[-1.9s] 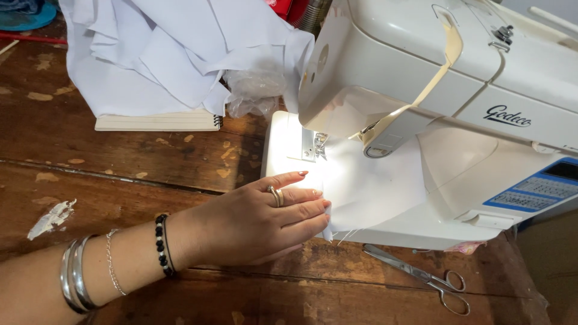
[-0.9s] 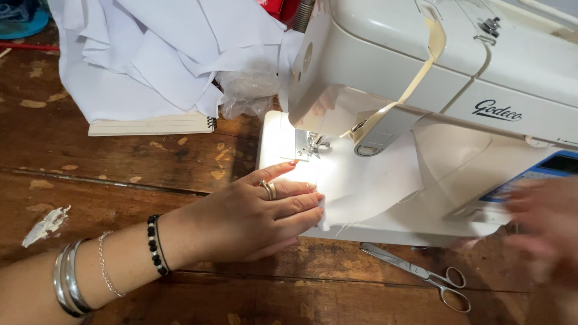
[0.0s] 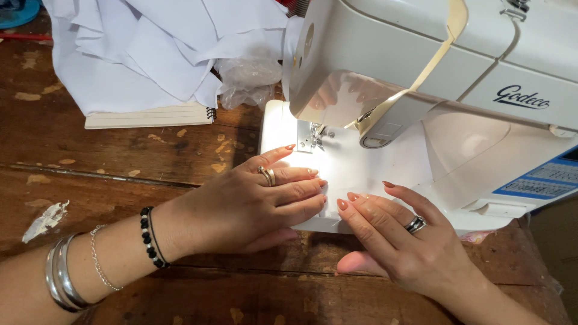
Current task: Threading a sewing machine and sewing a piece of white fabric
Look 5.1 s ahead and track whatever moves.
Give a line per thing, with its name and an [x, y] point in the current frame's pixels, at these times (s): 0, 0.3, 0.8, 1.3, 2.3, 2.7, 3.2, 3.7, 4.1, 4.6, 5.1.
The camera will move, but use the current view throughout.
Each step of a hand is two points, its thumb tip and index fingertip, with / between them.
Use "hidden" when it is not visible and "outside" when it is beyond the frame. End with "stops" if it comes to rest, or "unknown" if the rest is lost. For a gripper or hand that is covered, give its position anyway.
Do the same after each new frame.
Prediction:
white fabric piece: [372, 170] [373, 169] [373, 167] [372, 164] [373, 155] [373, 155] [367, 151] [356, 142] [354, 140] [352, 138] [350, 135]
left hand: [298, 232]/[320, 203] [300, 230]/[320, 202] [306, 237]/[319, 197] [303, 239]/[320, 193] [305, 239]/[319, 186] [305, 241]/[321, 187] [306, 238]/[320, 183] [305, 242]/[323, 179] [304, 245]/[322, 174] [300, 251]/[321, 171] [298, 248]/[320, 169]
right hand: [333, 270]/[343, 206] [334, 265]/[344, 202] [332, 263]/[343, 196] [332, 264]/[342, 193] [331, 252]/[333, 192] [343, 232]/[337, 192] [341, 190]/[333, 172] [349, 183]/[343, 163] [348, 182]/[343, 160] [349, 183]/[343, 154] [349, 184]/[344, 150]

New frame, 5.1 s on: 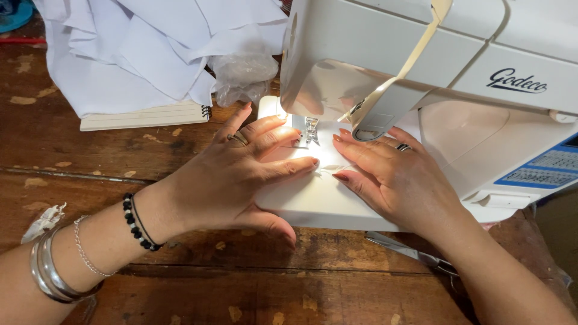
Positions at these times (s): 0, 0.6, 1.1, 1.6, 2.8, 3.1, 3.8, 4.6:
white fabric piece: [341, 127] [336, 146] [336, 148] [407, 113] [411, 123] [409, 121] [341, 134] [340, 127]
left hand: [290, 243]/[310, 163] [293, 235]/[311, 159] [293, 220]/[308, 156] [307, 167]/[296, 172] [302, 163]/[292, 172] [299, 163]/[296, 164] [280, 169]/[311, 164] [282, 176]/[301, 145]
right hand: [343, 177]/[337, 143] [343, 175]/[337, 138] [344, 172]/[336, 143] [330, 153]/[318, 153] [329, 144]/[328, 161] [314, 160]/[310, 155] [333, 174]/[319, 173] [319, 170]/[318, 151]

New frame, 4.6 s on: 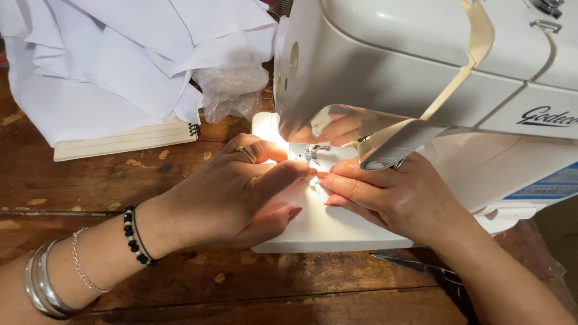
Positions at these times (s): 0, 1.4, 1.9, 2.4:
white fabric piece: [347, 154] [358, 160] stops
left hand: [288, 210]/[307, 176] [296, 249]/[310, 190] [300, 259]/[311, 188] [300, 257]/[314, 184]

